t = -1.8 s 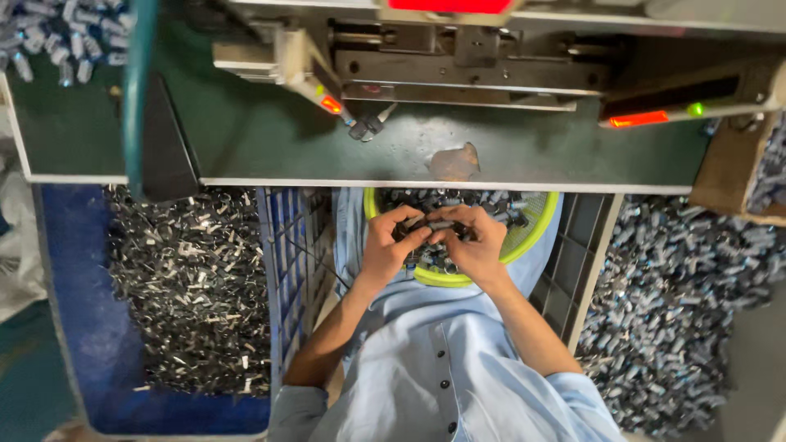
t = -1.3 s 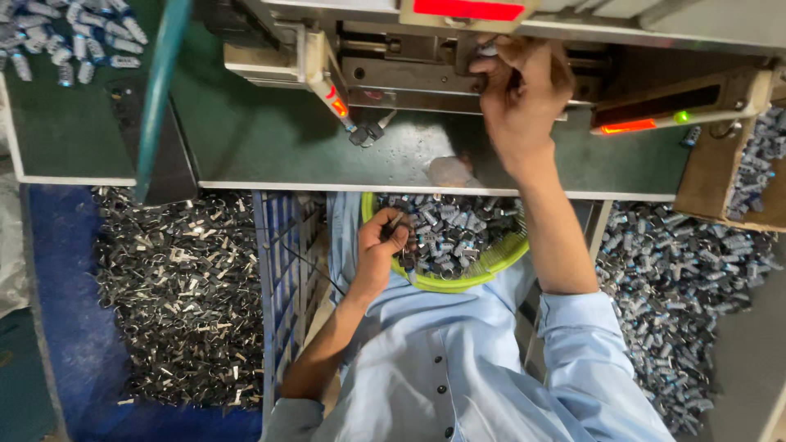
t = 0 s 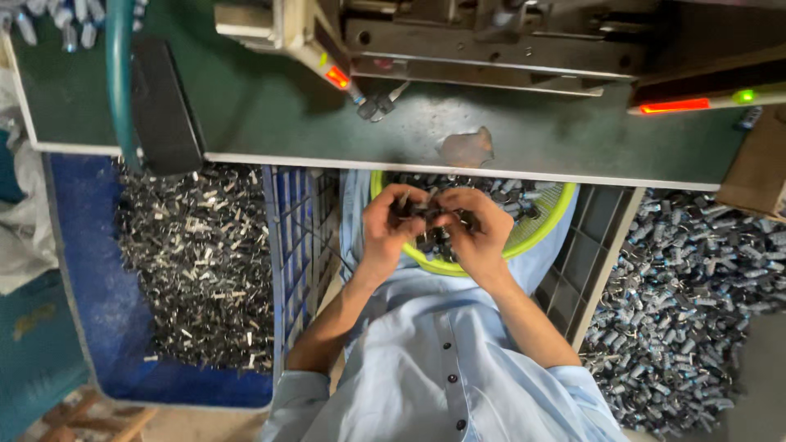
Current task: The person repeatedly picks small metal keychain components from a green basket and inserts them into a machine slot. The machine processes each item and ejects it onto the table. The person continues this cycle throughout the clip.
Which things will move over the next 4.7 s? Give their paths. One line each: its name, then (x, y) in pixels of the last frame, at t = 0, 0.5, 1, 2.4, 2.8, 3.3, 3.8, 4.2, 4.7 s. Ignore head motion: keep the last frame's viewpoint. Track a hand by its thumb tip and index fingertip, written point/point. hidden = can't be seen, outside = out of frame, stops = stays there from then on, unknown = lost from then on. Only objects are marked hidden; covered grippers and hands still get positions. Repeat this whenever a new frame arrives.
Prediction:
small silver and blue lock cylinder: (434, 210) (474, 204) (539, 70) (500, 9) (500, 9) hidden hidden hidden hidden
small silver and blue lock cylinder: hidden hidden hidden (453, 214) (483, 199) (534, 109) (506, 14) stops
bunch of black-headed keys: (407, 210) (398, 243) (396, 218) (422, 215) (413, 243) (416, 228) (386, 218) (404, 224) (332, 248)
left hand: (426, 218)/(419, 198) (422, 241)/(411, 225) (417, 215)/(417, 195) (449, 227)/(439, 210) (430, 244)/(426, 234) (437, 241)/(434, 227) (413, 221)/(408, 209) (436, 227)/(425, 211) (439, 246)/(436, 234)
right hand: (440, 215)/(448, 205) (465, 209)/(487, 192) (537, 71)/(560, 73) (476, 219)/(465, 206) (480, 197)/(495, 193) (531, 109)/(560, 108) (507, 115)/(499, 110) (453, 219)/(465, 213) (447, 220)/(464, 212)

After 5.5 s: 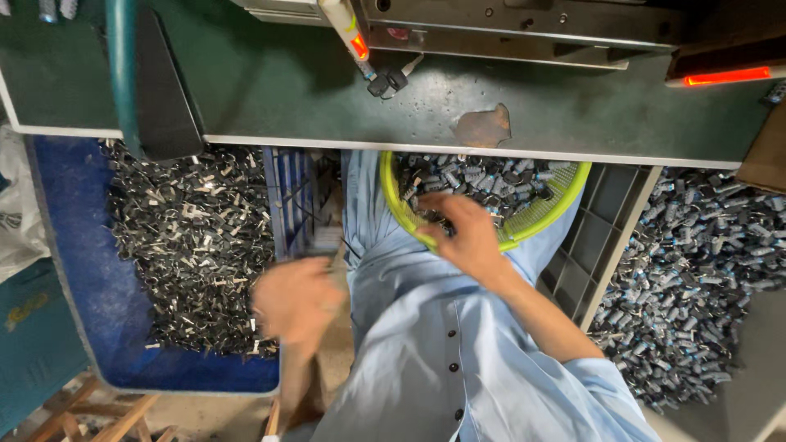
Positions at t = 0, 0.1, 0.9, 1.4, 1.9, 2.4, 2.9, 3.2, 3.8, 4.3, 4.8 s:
small silver and blue lock cylinder: hidden hidden (446, 198) (465, 214) (485, 202) (552, 36) outside outside hidden hidden hidden
small silver and blue lock cylinder: hidden hidden hidden hidden hidden hidden hidden (439, 217) (457, 213) (491, 194) (480, 194)
bunch of black-headed keys: (206, 280) (181, 289) hidden hidden hidden hidden hidden hidden hidden hidden hidden
black-headed keys on a ring: hidden hidden hidden (442, 213) (408, 226) (375, 238) (372, 234) (406, 226) (423, 222) hidden hidden
left hand: (318, 270)/(312, 264) (237, 287)/(216, 267) (438, 196)/(435, 187) (433, 222)/(452, 214) (411, 219)/(417, 214) (397, 229)/(406, 232) (398, 221)/(402, 225) (426, 223)/(416, 216) (438, 217)/(435, 211) (187, 324)/(226, 331) (225, 264)/(234, 255)
right hand: (422, 232)/(430, 209) (449, 201)/(451, 184) (465, 196)/(459, 189) (465, 215)/(477, 206) (488, 206)/(494, 195) (569, 61)/(582, 42) (534, 96)/(530, 85) (439, 211)/(438, 200) (457, 211)/(481, 204) (486, 193)/(499, 179) (484, 205)/(483, 181)

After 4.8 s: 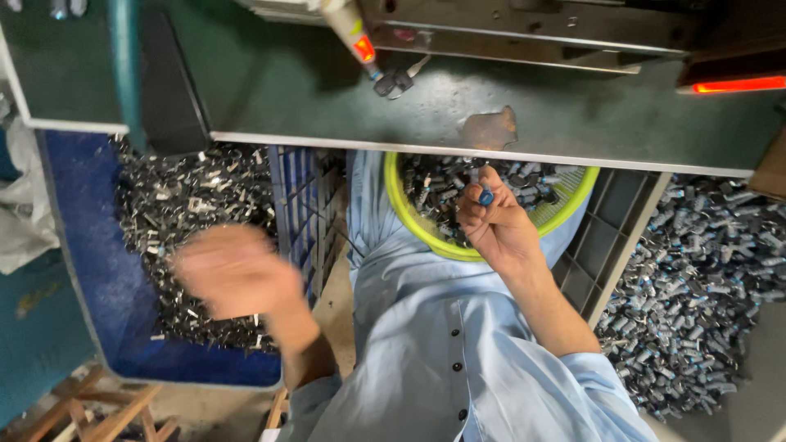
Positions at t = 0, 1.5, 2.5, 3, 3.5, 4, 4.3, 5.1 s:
small silver and blue lock cylinder: (485, 196) (441, 244) (456, 230) (463, 223) (468, 224) (463, 225) (475, 215) hidden
left hand: (229, 260)/(237, 252) (454, 249)/(458, 230) (459, 242)/(470, 240) (444, 238)/(449, 211) (458, 220)/(460, 219) (464, 236)/(462, 205) (465, 224)/(474, 214) (350, 235)/(370, 234)
right hand: (488, 207)/(488, 184) (449, 246)/(447, 227) (458, 231)/(459, 213) (470, 227)/(467, 208) (459, 221)/(473, 211) (462, 227)/(462, 208) (464, 221)/(470, 208) outside

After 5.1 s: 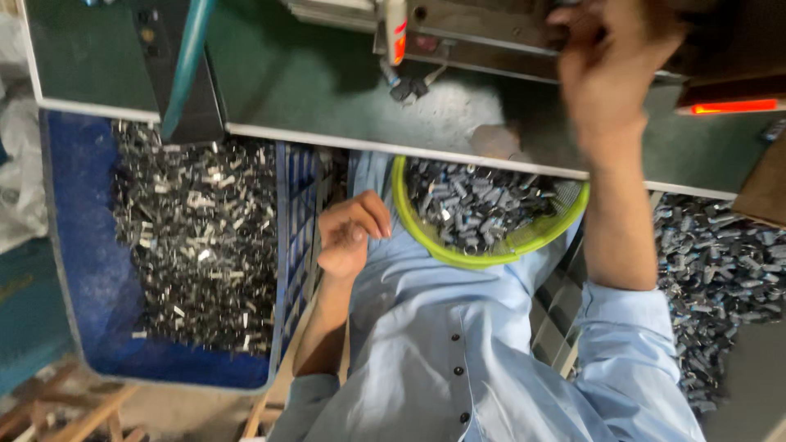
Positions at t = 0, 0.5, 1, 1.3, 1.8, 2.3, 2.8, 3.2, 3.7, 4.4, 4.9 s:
small silver and blue lock cylinder: hidden hidden hidden (464, 224) (482, 219) (505, 210) (574, 87) (558, 4) hidden hidden hidden
small silver and blue lock cylinder: hidden hidden hidden hidden hidden hidden hidden hidden (436, 224) (505, 172) (551, 2)
bunch of black-headed keys: hidden hidden hidden (442, 222) (452, 223) (432, 235) (404, 214) (397, 214) (415, 218) hidden hidden
left hand: (360, 234)/(377, 236) (403, 212)/(404, 208) (427, 208)/(437, 201) (451, 234)/(456, 214) (468, 225)/(470, 213) (442, 247)/(452, 229) (422, 222)/(425, 206) (416, 220)/(417, 206) (436, 222)/(434, 211) (212, 225)/(222, 194) (405, 216)/(401, 207)
right hand: (587, 15)/(570, 15) (460, 210)/(460, 202) (453, 229)/(455, 210) (467, 235)/(469, 224) (471, 223)/(500, 220) (498, 221)/(517, 203) (574, 86)/(597, 91) (567, 61)/(558, 51) (443, 226)/(450, 214) (513, 164)/(542, 164) (590, 20)/(575, 1)

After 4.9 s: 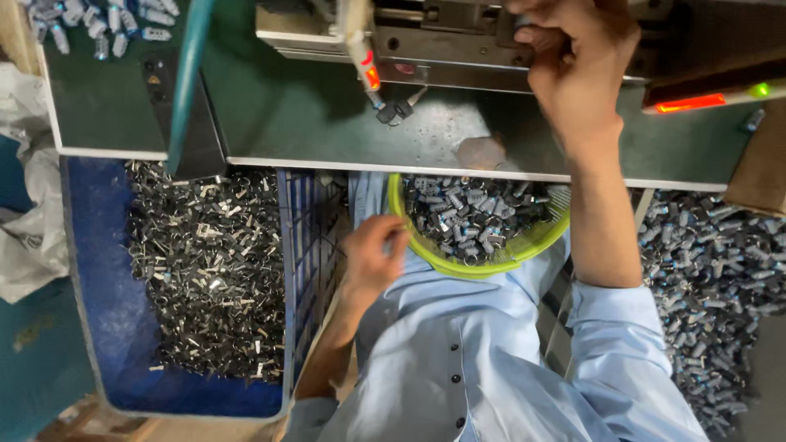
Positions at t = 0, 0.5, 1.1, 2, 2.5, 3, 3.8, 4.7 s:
small silver and blue lock cylinder: (522, 20) (509, 32) hidden hidden hidden hidden hidden hidden
small silver and blue lock cylinder: hidden hidden (459, 233) (469, 225) (522, 100) (512, 36) (498, 34) hidden
black-headed keys on a ring: hidden hidden hidden hidden hidden hidden (451, 220) (453, 236)
left hand: (402, 232)/(398, 223) (435, 201)/(435, 204) (443, 242)/(462, 244) (425, 278)/(433, 261) (445, 234)/(444, 229) (469, 194)/(465, 189) (458, 221)/(458, 214) (462, 234)/(457, 227)
right hand: (552, 36)/(534, 21) (488, 222)/(484, 219) (465, 230)/(462, 210) (473, 224)/(484, 215) (531, 108)/(542, 101) (540, 48)/(528, 33) (461, 229)/(477, 210) (472, 226)/(496, 215)

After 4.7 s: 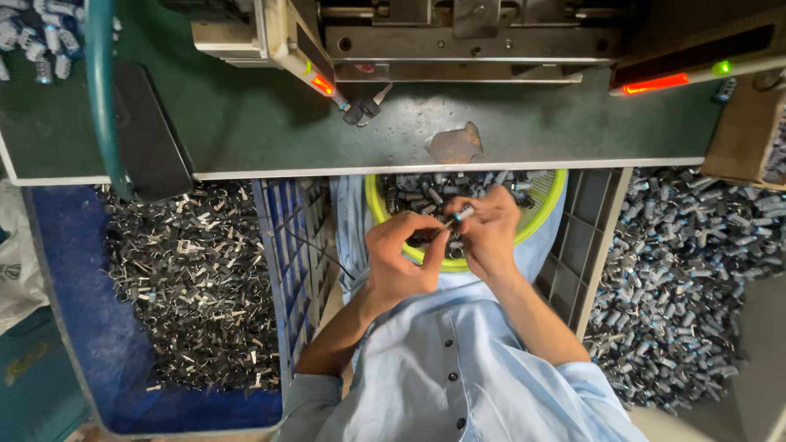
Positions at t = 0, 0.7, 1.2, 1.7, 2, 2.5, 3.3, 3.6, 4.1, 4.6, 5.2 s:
small silver and blue lock cylinder: (463, 214) (473, 186) (449, 219) hidden hidden hidden hidden hidden hidden hidden hidden
small silver and blue lock cylinder: hidden hidden hidden hidden (448, 235) (451, 213) (515, 150) outside (473, 9) (473, 9) hidden
small silver and blue lock cylinder: hidden hidden hidden hidden hidden hidden hidden hidden (426, 209) (457, 221) (465, 180)
black-headed keys on a ring: (432, 232) (381, 246) hidden hidden hidden hidden hidden hidden hidden hidden hidden
bunch of black-headed keys: hidden hidden hidden hidden (421, 241) (423, 224) hidden hidden (406, 213) (440, 232) (401, 218)
left hand: (441, 229)/(436, 222) (403, 237)/(401, 225) (432, 236)/(434, 216) (426, 234)/(423, 220) (438, 241)/(428, 228) (438, 227)/(437, 216) (424, 222)/(424, 220) (440, 190)/(439, 188) (425, 215)/(431, 199) (455, 229)/(446, 223) (400, 222)/(400, 217)
right hand: (454, 218)/(476, 205) (465, 210)/(481, 187) (462, 220)/(470, 216) (674, 174)/(709, 190) (431, 235)/(437, 223) (450, 212)/(474, 200) (511, 147)/(547, 142) (480, 11)/outside (498, 94)/(486, 85) (462, 219)/(469, 207) (461, 182)/(484, 171)

